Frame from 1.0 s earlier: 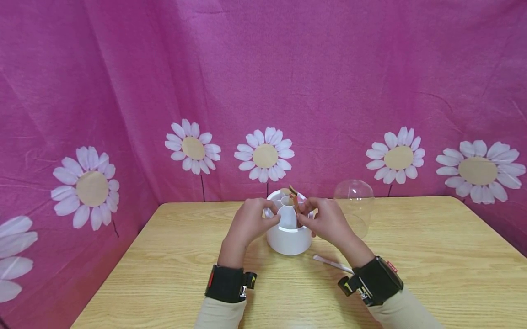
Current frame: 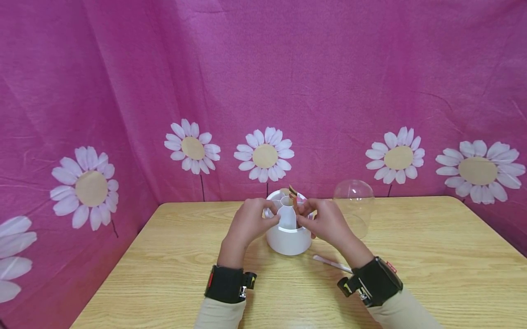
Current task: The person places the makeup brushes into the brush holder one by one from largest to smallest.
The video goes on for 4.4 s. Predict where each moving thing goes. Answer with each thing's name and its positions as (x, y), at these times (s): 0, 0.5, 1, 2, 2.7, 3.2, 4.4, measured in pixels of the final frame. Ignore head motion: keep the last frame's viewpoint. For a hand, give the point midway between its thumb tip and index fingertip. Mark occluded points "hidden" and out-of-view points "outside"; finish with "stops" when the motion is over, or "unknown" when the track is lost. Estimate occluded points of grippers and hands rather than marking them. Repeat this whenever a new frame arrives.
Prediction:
right hand: (300, 214) (300, 215) (300, 215) (301, 217) (317, 234) (326, 252) (319, 252)

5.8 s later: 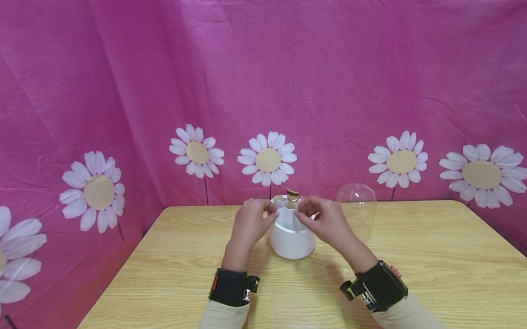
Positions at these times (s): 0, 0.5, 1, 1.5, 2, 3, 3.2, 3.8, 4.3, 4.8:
right hand: (299, 211) (299, 215) (299, 216) (299, 217) (300, 218) (316, 201) (332, 190) (347, 185) (352, 186) (347, 193)

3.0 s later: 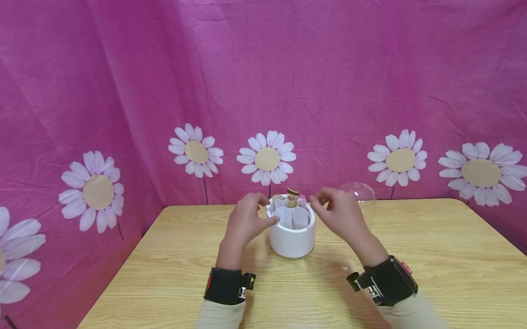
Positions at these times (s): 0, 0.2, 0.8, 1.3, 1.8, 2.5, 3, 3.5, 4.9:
white round brush holder: (291, 230) (292, 230) (291, 229) (292, 229) (292, 229) (293, 229) (293, 229) (295, 230) (309, 235)
clear plastic dome lid: (358, 207) (358, 207) (358, 207) (358, 207) (354, 211) (349, 206) (348, 188) (344, 182) (321, 185)
left hand: (276, 209) (274, 212) (274, 212) (276, 213) (275, 213) (283, 218) (290, 215) (292, 216) (302, 220)
right hand: (315, 200) (332, 189) (346, 183) (351, 185) (346, 192) (345, 187) (350, 170) (351, 161) (331, 168)

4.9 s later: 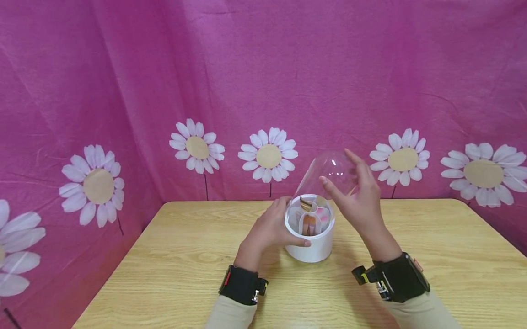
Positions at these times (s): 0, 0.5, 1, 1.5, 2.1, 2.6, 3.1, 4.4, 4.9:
clear plastic dome lid: (325, 184) (325, 181) (325, 183) (333, 181) (324, 184) (316, 191) (313, 192) (309, 197) (310, 197)
right hand: (334, 166) (334, 165) (335, 166) (342, 163) (333, 167) (320, 174) (315, 178) (308, 181) (316, 175)

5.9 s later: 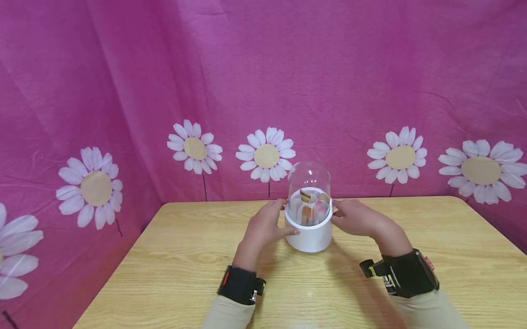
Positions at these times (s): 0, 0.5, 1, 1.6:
white round brush holder: (309, 225) (303, 216) (300, 214) (296, 207)
clear plastic dome lid: (310, 191) (302, 184) (300, 181) (295, 176)
right hand: (327, 209) (323, 203) (320, 206) (314, 204)

